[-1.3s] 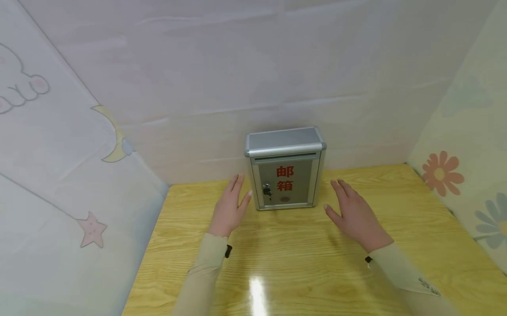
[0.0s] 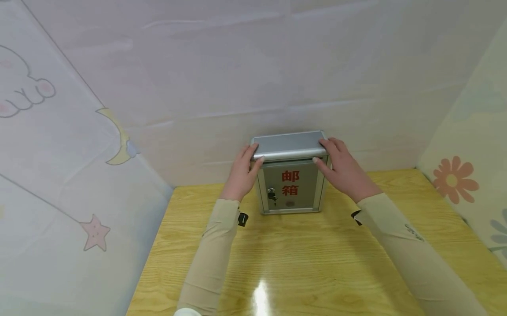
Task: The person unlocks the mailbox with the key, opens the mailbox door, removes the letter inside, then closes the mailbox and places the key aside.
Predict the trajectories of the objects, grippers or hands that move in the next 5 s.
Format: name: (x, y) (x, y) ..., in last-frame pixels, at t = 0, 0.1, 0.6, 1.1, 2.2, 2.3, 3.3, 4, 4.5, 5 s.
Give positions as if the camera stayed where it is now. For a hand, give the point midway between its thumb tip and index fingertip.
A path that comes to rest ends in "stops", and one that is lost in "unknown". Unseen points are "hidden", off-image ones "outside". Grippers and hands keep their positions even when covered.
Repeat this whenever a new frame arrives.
silver metal mailbox: (291, 175) (290, 175) (291, 176) (290, 183) (293, 197) stops
bunch of black-headed keys: (272, 196) (272, 196) (272, 196) (272, 196) (272, 196) (272, 196) (272, 196) (272, 196) (272, 196) (271, 227)
left hand: (266, 150) (266, 150) (266, 152) (265, 158) (265, 176) (264, 175) (261, 165) stops
right hand: (324, 149) (323, 149) (324, 151) (326, 158) (333, 175) (333, 175) (332, 175) (303, 209) (281, 227) (275, 224)

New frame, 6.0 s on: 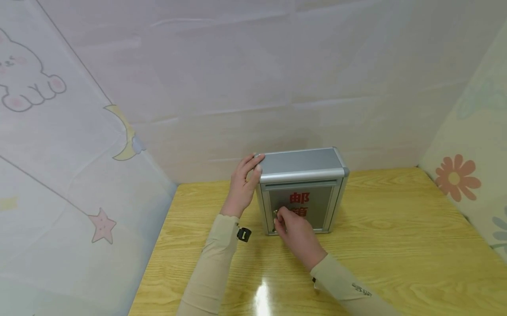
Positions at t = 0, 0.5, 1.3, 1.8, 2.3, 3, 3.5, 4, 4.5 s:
bunch of black-headed keys: (279, 219) (279, 218) (279, 218) (281, 224) (285, 234) (299, 250) (309, 255) (304, 258) (304, 258)
right hand: (282, 224) (281, 222) (280, 221) (283, 228) (288, 237) (303, 253) (311, 258) (332, 232) (303, 219)

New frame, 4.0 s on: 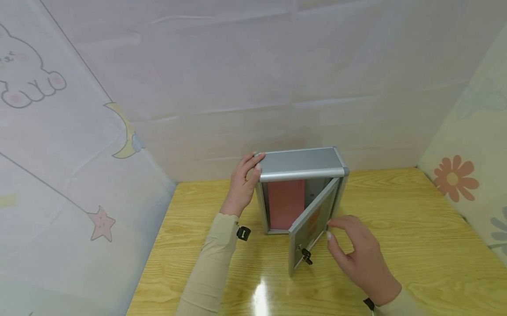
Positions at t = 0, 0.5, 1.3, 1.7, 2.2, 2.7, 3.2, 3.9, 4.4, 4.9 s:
right hand: (332, 231) (303, 218) (313, 231) (347, 244) (384, 232) (397, 222) (405, 214) (396, 219) (344, 229) (318, 227)

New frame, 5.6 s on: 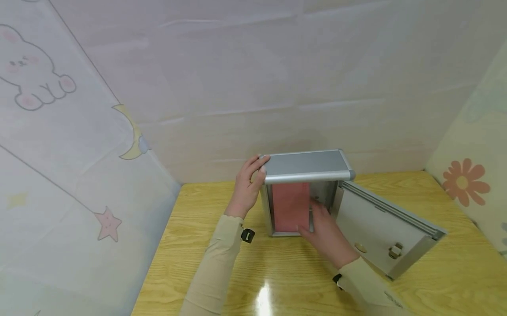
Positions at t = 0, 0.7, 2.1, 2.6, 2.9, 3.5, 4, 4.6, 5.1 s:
pink envelope: (292, 207) (290, 208) (293, 207) (302, 211) (307, 219) (314, 241) (320, 259) (313, 269) (311, 266)
right hand: (309, 212) (309, 208) (310, 208) (323, 215) (330, 225) (326, 251) (318, 269) (310, 283) (309, 283)

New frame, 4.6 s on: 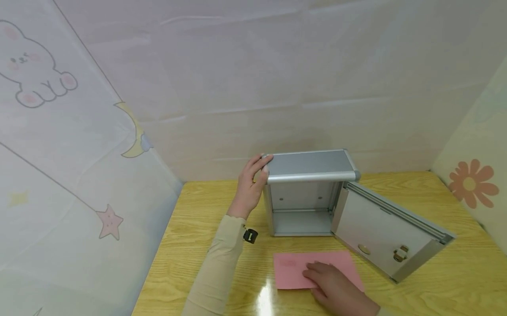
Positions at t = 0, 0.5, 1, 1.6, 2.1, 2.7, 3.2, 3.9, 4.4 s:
pink envelope: (316, 270) (313, 268) (310, 263) (309, 261) (305, 265) stops
right hand: (312, 284) (311, 285) (309, 277) (310, 276) (326, 249) (373, 224) (395, 225) (373, 240) (332, 236)

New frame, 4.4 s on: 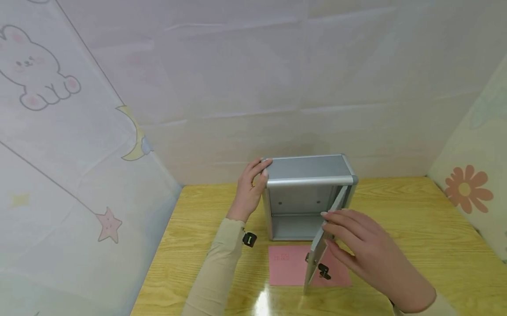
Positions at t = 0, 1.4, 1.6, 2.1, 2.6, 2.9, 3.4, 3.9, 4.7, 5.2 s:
bunch of black-headed keys: (324, 271) (324, 271) (324, 271) (324, 271) (324, 271) (285, 223) stops
right hand: (331, 238) (298, 197) (298, 197) (296, 203) (292, 230) (289, 228) stops

